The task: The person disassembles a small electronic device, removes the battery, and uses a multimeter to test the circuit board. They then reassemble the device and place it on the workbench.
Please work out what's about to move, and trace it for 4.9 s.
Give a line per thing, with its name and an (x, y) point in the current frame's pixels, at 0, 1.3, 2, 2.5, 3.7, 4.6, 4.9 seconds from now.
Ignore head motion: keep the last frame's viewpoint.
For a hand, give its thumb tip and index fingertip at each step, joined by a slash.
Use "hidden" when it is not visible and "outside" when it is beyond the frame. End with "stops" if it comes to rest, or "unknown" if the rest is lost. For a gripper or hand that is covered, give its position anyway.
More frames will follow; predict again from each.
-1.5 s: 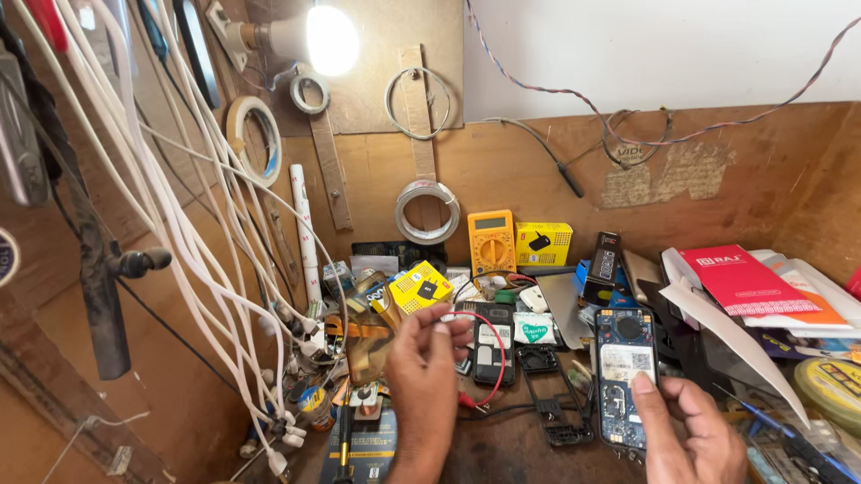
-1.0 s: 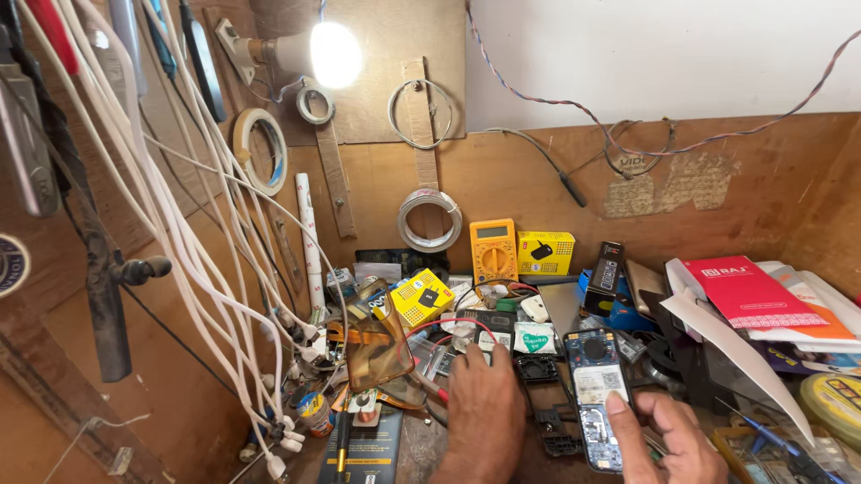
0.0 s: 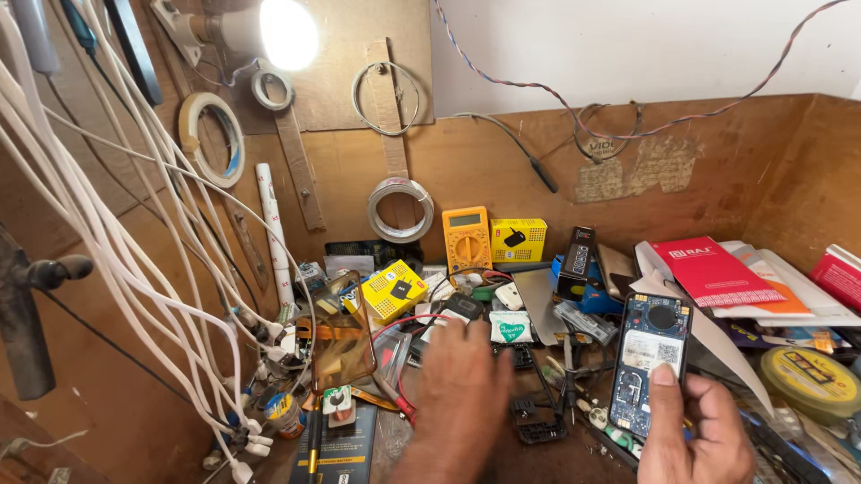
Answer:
phone with exposed blue circuit board: (650, 363) (701, 360) (619, 366) (515, 345) (396, 335) (441, 365) (458, 367)
black test lead with probe: (568, 355) (546, 346) hidden hidden (508, 359) stops
left hand: (507, 358)/(481, 343) (553, 357)/(536, 348) (596, 339)/(601, 359) (495, 327)/(508, 330) (388, 314)/(391, 296) (456, 331)/(446, 327) (482, 350)/(466, 335)
right hand: (658, 372)/(664, 374) (713, 372)/(709, 377) (646, 369)/(632, 366) (673, 369)/(635, 371) (473, 416)/(489, 392) (517, 384)/(531, 366) (514, 404)/(563, 372)

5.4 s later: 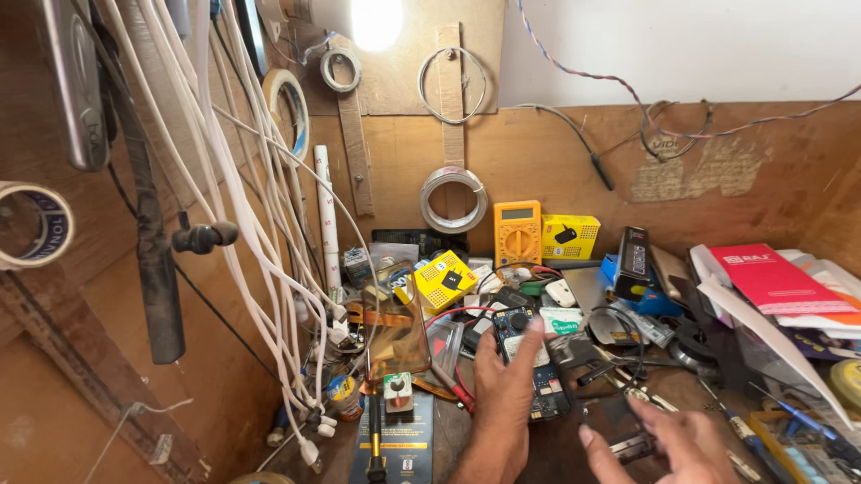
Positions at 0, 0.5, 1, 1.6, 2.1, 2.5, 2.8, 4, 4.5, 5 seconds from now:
phone with exposed blue circuit board: (530, 363) (569, 371) (563, 367) (565, 372) (580, 393) (578, 402) (578, 408) (611, 352) (610, 357) (603, 359)
black plastic phone back frame: (603, 399) (577, 369) (565, 365) (567, 372) (579, 394) (575, 403) (576, 408) (610, 353) (609, 358) (604, 360)
left hand: (534, 324)/(532, 319) (498, 322)/(559, 326) (498, 325)/(559, 332) (528, 327)/(559, 337) (574, 347)/(577, 336) (573, 342)/(576, 342) (571, 346)/(571, 348) (572, 350)/(579, 330) (575, 363)/(579, 334) (577, 373)/(583, 332)
right hand: (593, 437)/(641, 402) (573, 407)/(615, 377) (552, 403)/(594, 372) (567, 394)/(603, 372) (621, 358)/(609, 355) (596, 349)/(587, 355) (591, 353)/(585, 356) (662, 340)/(652, 332) (636, 347)/(635, 317) (625, 357)/(624, 324)

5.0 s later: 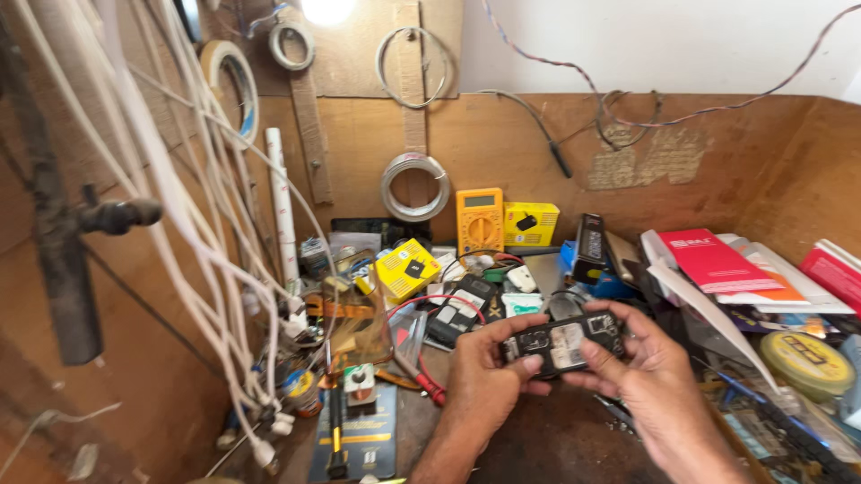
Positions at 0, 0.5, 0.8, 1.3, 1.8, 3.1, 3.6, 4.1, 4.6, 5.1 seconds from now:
phone with exposed blue circuit board: (564, 344) (564, 316) (611, 317) (735, 267) (716, 283) stops
black plastic phone back frame: (564, 344) (564, 316) (611, 317) (735, 267) (716, 283) stops
black keypad phone with white label: (460, 309) (460, 309) (460, 309) (469, 298) (463, 297) (561, 330) (581, 343) (517, 329) (471, 323) (490, 329)
left hand: (539, 358)/(545, 318) (545, 338)/(538, 305) (518, 315)/(522, 314) (464, 318)/(455, 293) (469, 335)/(446, 298) (533, 344)/(520, 296) (557, 362)/(531, 305) (526, 342)/(519, 324) (454, 300)/(482, 313) (474, 321)/(485, 308)
right hand: (584, 341)/(584, 309) (568, 337)/(559, 335) (634, 308)/(613, 314) (751, 260)/(731, 273) (726, 277)/(732, 288) (609, 369)/(632, 335) (629, 367)/(638, 333) (643, 385)/(637, 366) (591, 448)/(605, 441) (673, 403)/(673, 391)

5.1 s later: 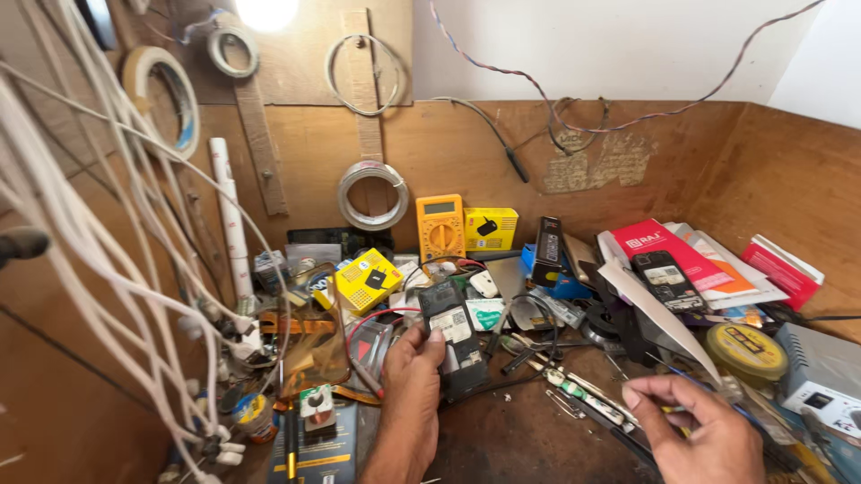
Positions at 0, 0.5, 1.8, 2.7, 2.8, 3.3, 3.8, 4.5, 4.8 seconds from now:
black keypad phone with white label: (453, 336) (459, 350) (456, 351) (445, 342) (437, 347) (427, 349) (402, 335) (437, 338) (485, 365)
silver screwdriver with yellow band: hidden hidden hidden hidden hidden hidden hidden (579, 392) (562, 355)
left hand: (437, 329)/(448, 315) (435, 321)/(501, 321) (428, 321)/(502, 325) (442, 332)/(423, 320) (434, 333)/(420, 314) (426, 320)/(424, 313) (381, 290)/(400, 296) (430, 326)/(430, 303) (484, 362)/(472, 329)
right hand: (633, 397)/(633, 386) (607, 409)/(618, 399) (602, 413)/(616, 409) (645, 392)/(654, 385) (681, 388)/(683, 380) (725, 380)/(731, 368) outside (582, 417)/(578, 403) (557, 365)/(551, 362)

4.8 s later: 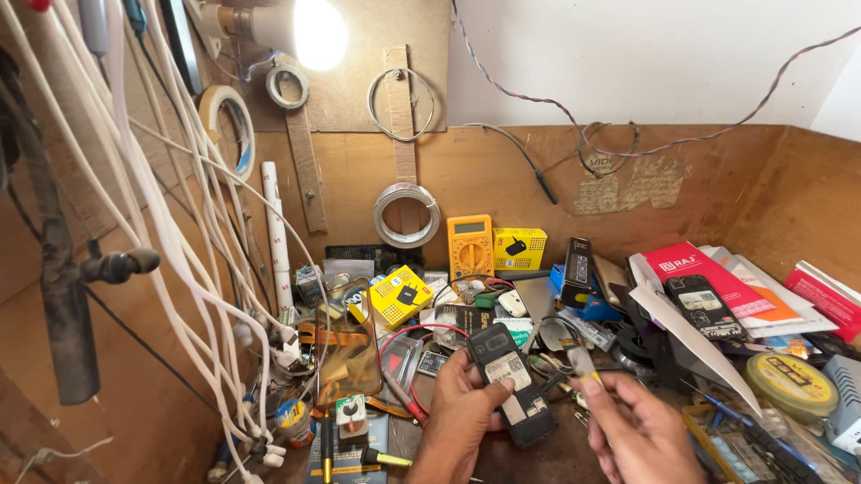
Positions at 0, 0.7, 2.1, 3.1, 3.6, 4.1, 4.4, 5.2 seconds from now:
black keypad phone with white label: (513, 384) (511, 382) (511, 383) (517, 394) (521, 403) (517, 401) (511, 400) (521, 398)
silver screwdriver with yellow band: (591, 379) (557, 380) (542, 378) (556, 386) (552, 373) (556, 380) (538, 370) (557, 384)
left hand: (511, 382)/(500, 348) (512, 385)/(489, 321) (515, 386)/(494, 329) (513, 394)/(495, 331) (513, 383)/(495, 340) (513, 382)/(499, 342) (511, 378)/(494, 339) (516, 382)/(506, 335)
right hand: (585, 389)/(579, 386) (539, 370)/(545, 354) (539, 369)/(537, 359) (546, 376)/(542, 373) (545, 365)/(544, 356) (537, 365)/(545, 356) (531, 364)/(535, 360) (546, 364)/(540, 362)

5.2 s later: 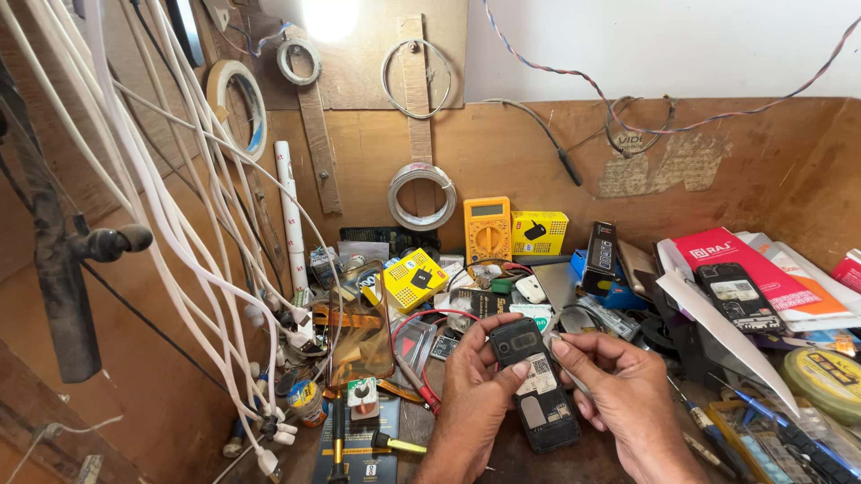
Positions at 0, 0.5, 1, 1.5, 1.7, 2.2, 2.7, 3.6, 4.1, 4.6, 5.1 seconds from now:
black keypad phone with white label: (534, 383) (509, 359) (501, 358) (500, 362) (501, 367) (497, 358) (496, 357) (490, 352) (535, 344) (461, 333) (439, 329)
silver screwdriver with yellow band: (572, 370) (565, 361) (565, 374) (555, 369) (562, 389) (567, 376) (563, 380) (590, 373) (605, 356) (602, 378) (581, 398)
left hand: (529, 367)/(519, 319) (493, 342)/(486, 320) (489, 341)/(483, 319) (489, 345)/(482, 323) (492, 346)/(486, 320) (486, 341)/(482, 320) (486, 341)/(477, 319) (490, 344)/(479, 317) (489, 322)/(495, 320) (412, 314)/(426, 314) (391, 316)/(402, 315)
right hand: (561, 349)/(555, 347) (558, 351)/(557, 349) (546, 363)/(552, 349) (543, 365)/(547, 353) (547, 370)/(546, 373) (549, 366)/(553, 355) (546, 369)/(551, 354) (584, 340)/(575, 349) (578, 345)/(579, 354) (563, 377)/(568, 375) (551, 406)/(570, 401)

